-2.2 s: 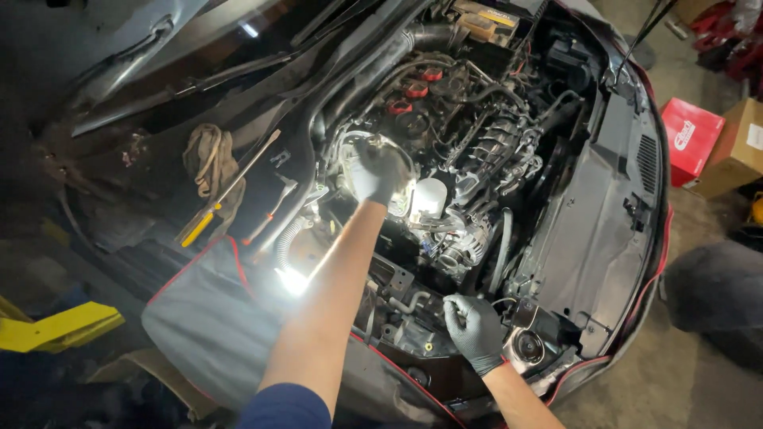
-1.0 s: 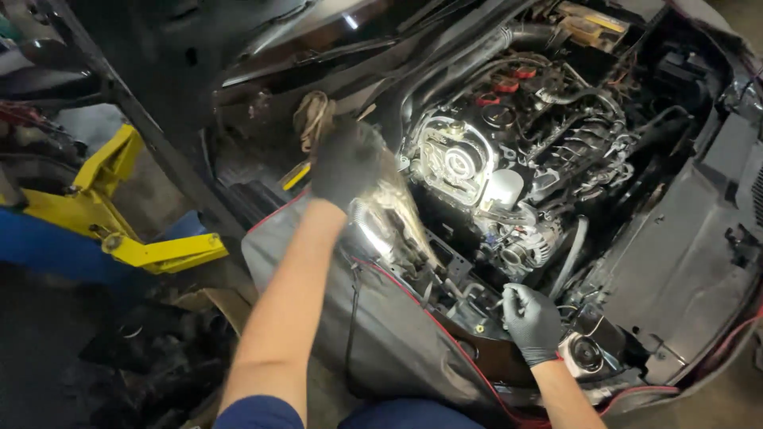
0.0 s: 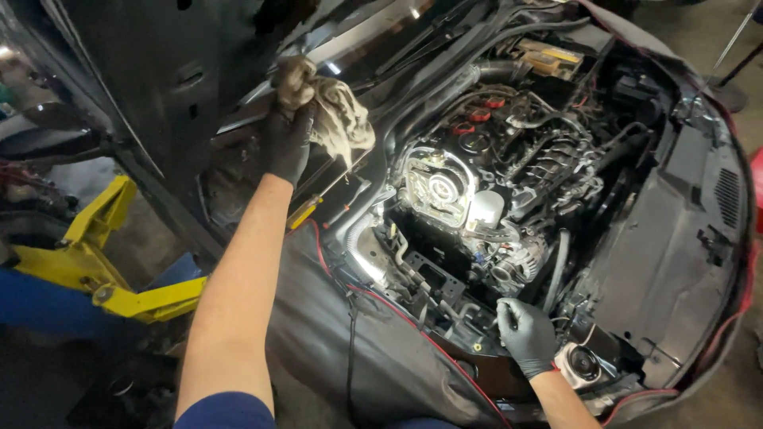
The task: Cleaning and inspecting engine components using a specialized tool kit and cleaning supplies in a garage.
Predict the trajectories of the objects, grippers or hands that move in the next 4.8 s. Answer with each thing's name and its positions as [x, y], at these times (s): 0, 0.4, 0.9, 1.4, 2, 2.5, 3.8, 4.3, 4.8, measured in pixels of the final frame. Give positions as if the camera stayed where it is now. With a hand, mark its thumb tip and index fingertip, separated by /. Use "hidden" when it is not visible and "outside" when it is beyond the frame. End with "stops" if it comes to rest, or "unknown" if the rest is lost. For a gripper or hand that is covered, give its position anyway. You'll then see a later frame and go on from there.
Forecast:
dirty brown-grey rags: [327, 110] [400, 173] outside outside hidden hidden hidden hidden hidden
left hand: [312, 103]/[302, 93] [396, 165]/[387, 160] outside outside outside outside unknown
right hand: [504, 306]/[499, 304] [500, 309]/[500, 306] outside outside outside outside outside unknown

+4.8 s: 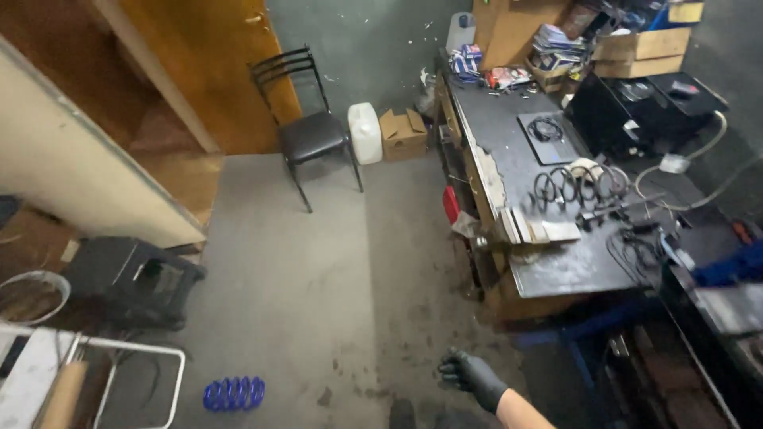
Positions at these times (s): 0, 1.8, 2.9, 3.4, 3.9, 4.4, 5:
white cloth: hidden hidden [402, 99] [417, 204] outside outside hidden
right hand: [455, 346]/[446, 362] [430, 44]/[425, 48] [383, 128]/[391, 135] [384, 247]/[399, 270] outside outside unknown

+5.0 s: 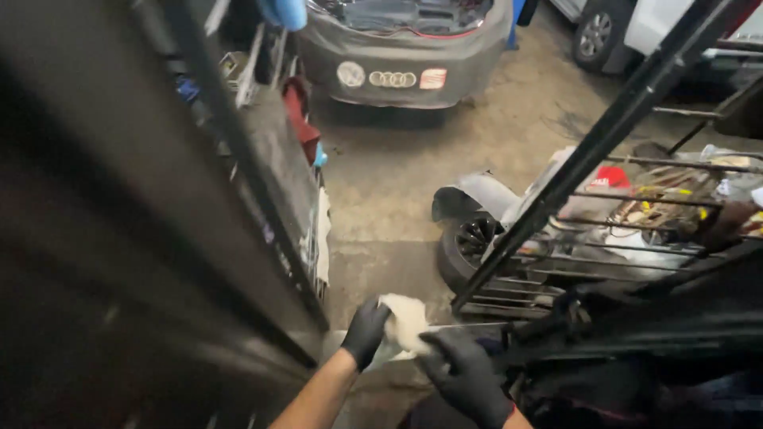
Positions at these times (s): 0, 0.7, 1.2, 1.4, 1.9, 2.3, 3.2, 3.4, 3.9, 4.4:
white cloth: [405, 322] [396, 98] [366, 54] [355, 45] [302, 21] [242, 13] [156, 17] [153, 37] [124, 19] [127, 19]
clear plastic bottle with red label: hidden hidden [110, 86] [110, 86] [110, 86] [110, 86] [117, 86] [113, 101] [124, 46] [134, 59]
red bottle cap: hidden hidden [91, 66] [91, 66] [91, 66] [91, 66] [100, 67] [97, 81] [109, 16] [113, 17]
left hand: [390, 304]/[397, 306] [372, 91]/[371, 82] [364, 42]/[360, 47] [354, 29]/[351, 34] [306, 18]/[303, 16] [241, 8]/[233, 20] [114, 60]/[113, 70] [114, 79]/[112, 85] [122, 23]/[116, 28] [140, 44]/[121, 42]
right hand: [422, 357]/[420, 337] [396, 89]/[394, 87] [372, 45]/[371, 49] [359, 53]/[354, 48] [297, 28]/[295, 34] [243, 13]/[235, 14] [146, 10]/[149, 17] [139, 29]/[148, 39] [101, 12]/[112, 17] [120, 19]/[117, 16]

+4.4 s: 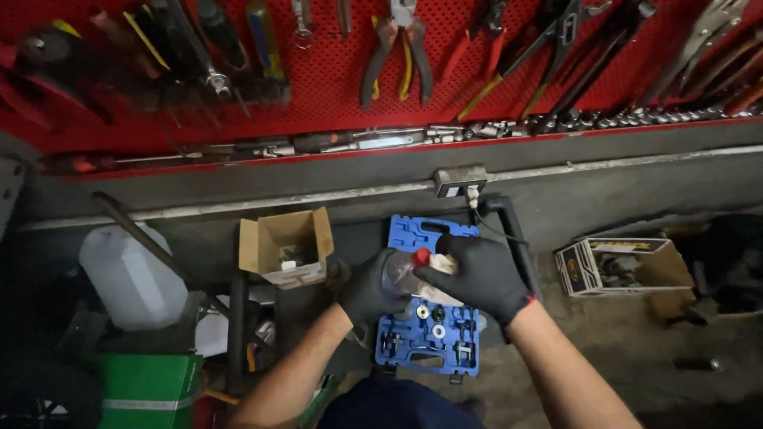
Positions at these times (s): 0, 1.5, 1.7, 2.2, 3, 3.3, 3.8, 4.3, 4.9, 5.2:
white cloth: [438, 280] [441, 317] [444, 313] [489, 322] [482, 341] [481, 311] [480, 307] [480, 316] [480, 277] [460, 274]
clear plastic bottle with red label: [399, 274] [404, 293] [405, 291] [411, 291] [410, 310] [427, 313] [446, 318] [438, 311] [424, 321] [405, 330]
red bottle cap: [422, 256] [434, 279] [436, 278] [495, 290] hidden hidden hidden hidden hidden hidden
left hand: [409, 304]/[404, 259] [408, 318]/[409, 276] [407, 317]/[409, 276] [415, 314]/[415, 271] [421, 334]/[417, 288] [433, 338]/[434, 290] [457, 343]/[462, 292] [448, 336]/[453, 289] [440, 339]/[443, 295] [433, 324]/[434, 314]
right hand: [423, 272]/[440, 251] [421, 288]/[439, 278] [418, 289]/[437, 269] [482, 290]/[494, 288] [472, 301]/[485, 307] [508, 288]/[502, 285] [491, 289]/[486, 279] [480, 305]/[486, 298] [479, 292]/[493, 285] [460, 283]/[467, 265]

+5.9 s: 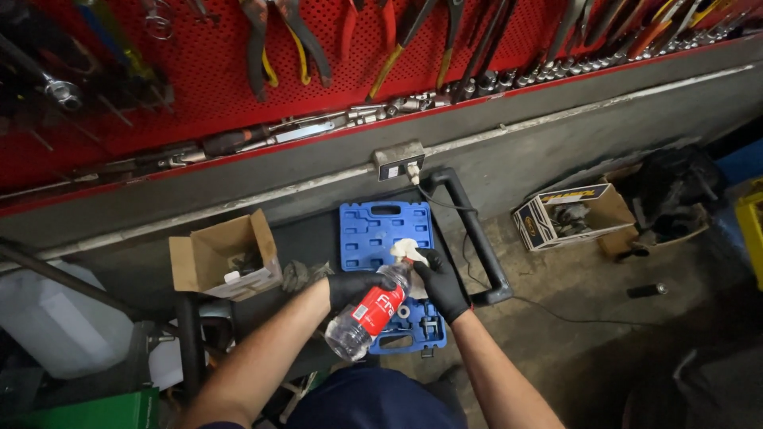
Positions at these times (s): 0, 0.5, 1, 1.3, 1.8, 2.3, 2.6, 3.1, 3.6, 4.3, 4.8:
white cloth: [409, 255] [406, 237] [392, 229] [398, 235] [422, 251] [491, 300] [609, 368] outside outside outside outside
clear plastic bottle with red label: [371, 312] [369, 303] [351, 245] [321, 229] [316, 232] [309, 232] stops
left hand: [395, 293]/[395, 295] [391, 294]/[391, 264] [366, 266]/[347, 229] [342, 238]/[310, 219] [335, 241]/[313, 221] [488, 269]/[483, 271] [621, 326]/[621, 334] outside outside outside outside
right hand: [413, 261]/[411, 251] [411, 247]/[412, 234] [401, 222]/[402, 211] [404, 225]/[412, 207] [429, 244]/[438, 224] [497, 292]/[503, 274] [646, 374]/[623, 358] outside outside outside outside

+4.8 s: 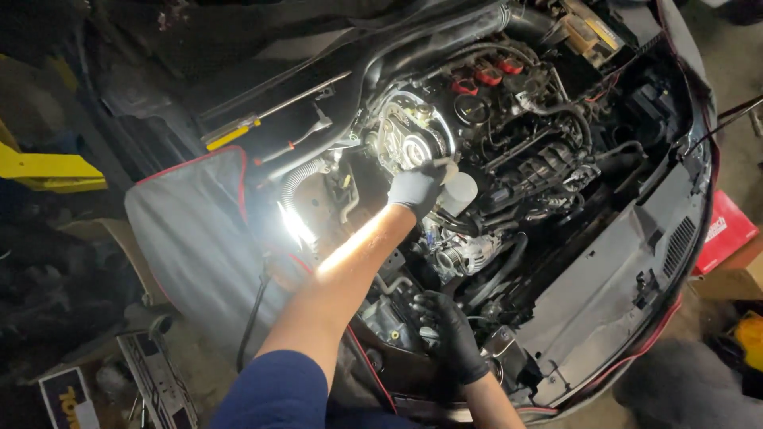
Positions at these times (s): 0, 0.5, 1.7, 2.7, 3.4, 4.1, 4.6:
white cloth: [445, 168] [453, 160] [419, 276] outside outside outside outside
left hand: [440, 185]/[446, 166] [438, 173]/[452, 153] [423, 253]/[424, 259] outside outside outside outside
right hand: [431, 320]/[424, 295] [441, 298]/[426, 295] [445, 280]/[426, 260] outside outside outside outside

